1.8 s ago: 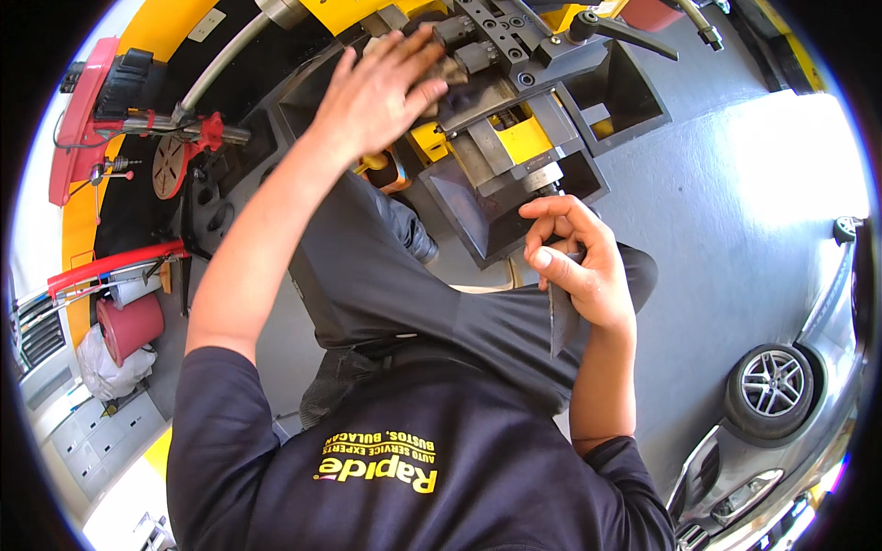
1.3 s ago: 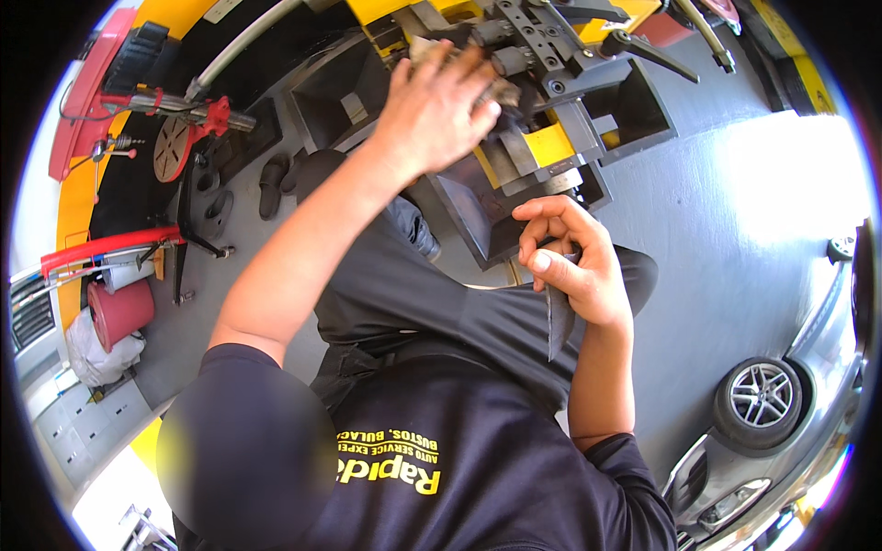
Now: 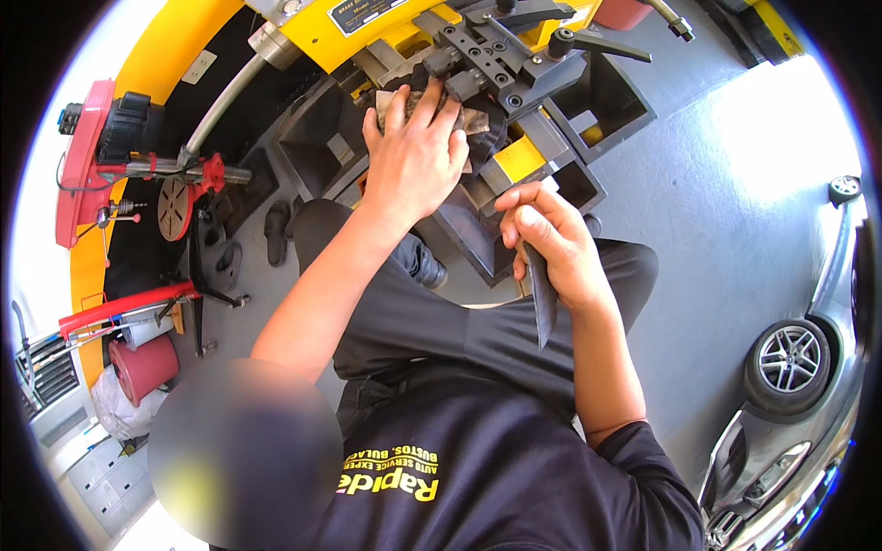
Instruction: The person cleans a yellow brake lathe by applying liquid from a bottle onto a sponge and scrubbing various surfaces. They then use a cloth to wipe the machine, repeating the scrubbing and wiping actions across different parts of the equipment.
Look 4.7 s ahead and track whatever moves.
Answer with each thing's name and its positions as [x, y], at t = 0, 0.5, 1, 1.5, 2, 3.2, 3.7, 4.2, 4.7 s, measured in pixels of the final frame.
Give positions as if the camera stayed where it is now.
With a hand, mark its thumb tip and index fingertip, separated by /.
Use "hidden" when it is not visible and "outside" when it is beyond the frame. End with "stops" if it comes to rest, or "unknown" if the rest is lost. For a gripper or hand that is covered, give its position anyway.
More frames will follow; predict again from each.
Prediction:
dirty pink and black cloth: [444, 116] [437, 123] [429, 117] [424, 106] [421, 95] [396, 61] [444, 111] [424, 175] [477, 279]
dark gray sanding sponge: [542, 289] [479, 142] [538, 223] [539, 233] hidden [570, 233] [563, 217] [565, 217] [559, 272]
left hand: [456, 134]/[452, 98] [419, 111]/[428, 84] [418, 81]/[428, 53] [422, 65]/[428, 47] [412, 60]/[418, 49] [391, 104]/[421, 66] [450, 165]/[494, 128] [406, 220]/[424, 171] [482, 252]/[494, 232]
right hand: [519, 202]/[502, 203] [483, 165]/[487, 99] [494, 164]/[493, 108] [493, 165]/[486, 108] [483, 157]/[484, 105] [580, 137]/[558, 153] [602, 133]/[580, 146] [621, 137]/[584, 141] [625, 138]/[553, 126]

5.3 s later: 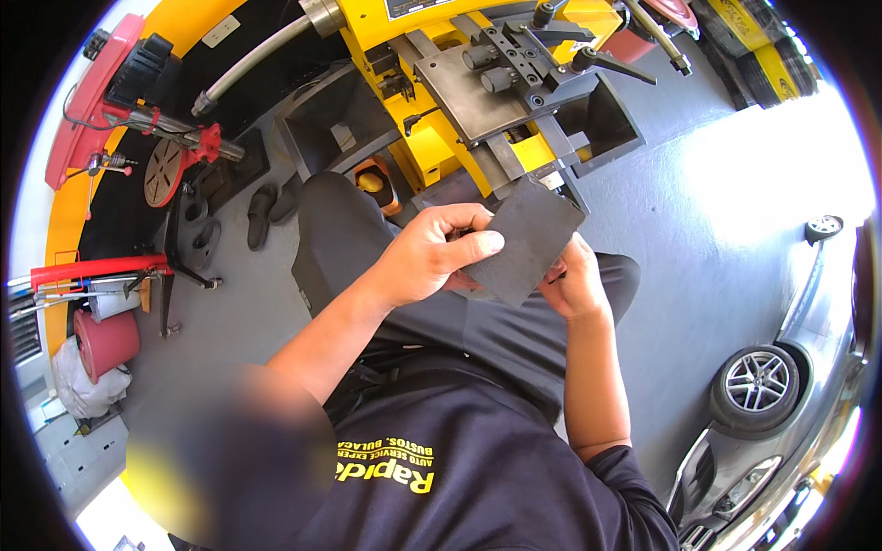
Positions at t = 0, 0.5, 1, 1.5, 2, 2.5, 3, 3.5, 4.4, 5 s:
dirty pink and black cloth: [499, 275] [557, 198] [533, 147] [525, 151] stops
dark gray sanding sponge: [525, 241] [385, 98] [442, 90] [421, 79] [449, 137] [436, 120] [414, 75] [440, 114] [414, 80] [419, 85]
left hand: [501, 239]/[494, 255] [370, 111]/[346, 123] [423, 124]/[459, 88] [423, 108]/[440, 82] [444, 171]/[473, 135] [432, 152]/[457, 118] [419, 102]/[436, 79] [415, 144]/[450, 108] [410, 125]/[443, 99] [403, 113]/[436, 90]
right hand: [559, 218]/[542, 217] [624, 190]/[606, 176] [519, 164]/[531, 146] [518, 145]/[516, 122] [513, 147]/[508, 127] stops

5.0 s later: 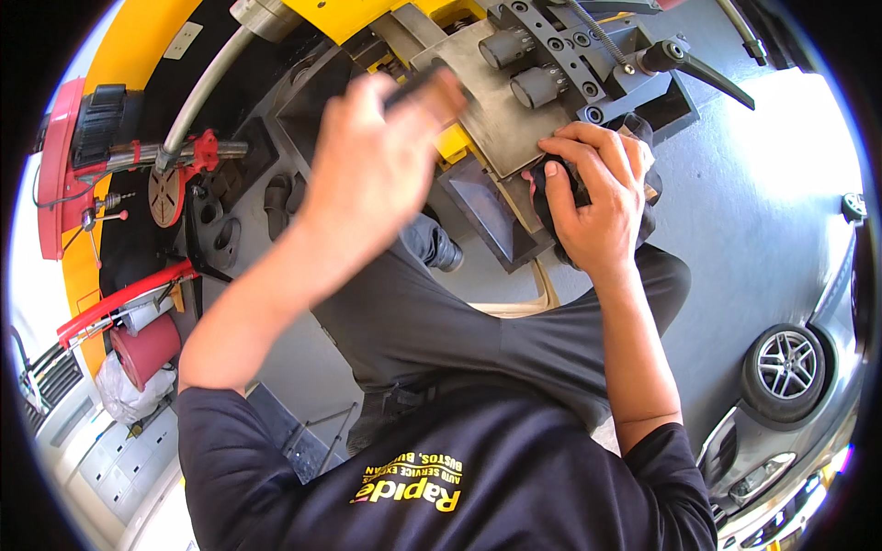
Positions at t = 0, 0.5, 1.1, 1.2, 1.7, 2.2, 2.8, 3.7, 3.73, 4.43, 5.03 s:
dark gray sanding sponge: [422, 88] [443, 97] [414, 55] [423, 38] [421, 69] [442, 88] [452, 99] [467, 118] [455, 118] [465, 160] [458, 145]
left hand: [406, 132]/[447, 92] [425, 127]/[466, 90] [428, 104]/[463, 63] [425, 96]/[467, 50] [425, 119]/[466, 80] [426, 126]/[471, 85] [480, 91]/[486, 84] [473, 140]/[482, 119] [452, 147]/[476, 117] [438, 198]/[489, 146] [448, 195]/[486, 147]
right hand: [559, 163]/[551, 144] [558, 165]/[550, 146] [560, 163]/[552, 143] [560, 163]/[552, 143] [553, 164]/[550, 145] [551, 162]/[547, 145] [519, 191]/[505, 160] [588, 129]/[581, 106] [576, 133]/[570, 108] [567, 140]/[561, 114] [567, 136]/[562, 108]

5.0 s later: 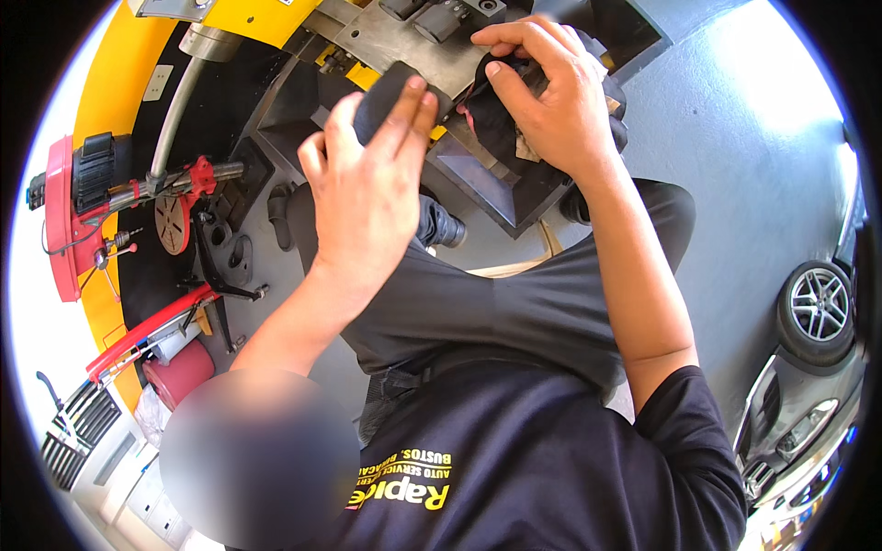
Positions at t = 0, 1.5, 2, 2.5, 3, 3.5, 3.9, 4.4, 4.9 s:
dirty pink and black cloth: [513, 116] [514, 114] [532, 119] [546, 123] stops
dark gray sanding sponge: [394, 102] [420, 79] [430, 82] [375, 46] [434, 90] [363, 49] [368, 52] [374, 56] [381, 61]
plastic bottle with green label: hidden hidden hidden hidden hidden [504, 23] [522, 87] [524, 80] [534, 72]
left hand: [397, 151]/[422, 96] [425, 125]/[458, 77] [425, 128]/[453, 78] [399, 93]/[415, 48] [434, 132]/[459, 86] [382, 92]/[404, 51] [358, 85]/[374, 37] [365, 86]/[384, 37] [370, 104]/[395, 55]
right hand: [496, 64]/[480, 38] [501, 58]/[495, 33] [515, 47]/[501, 29] unknown

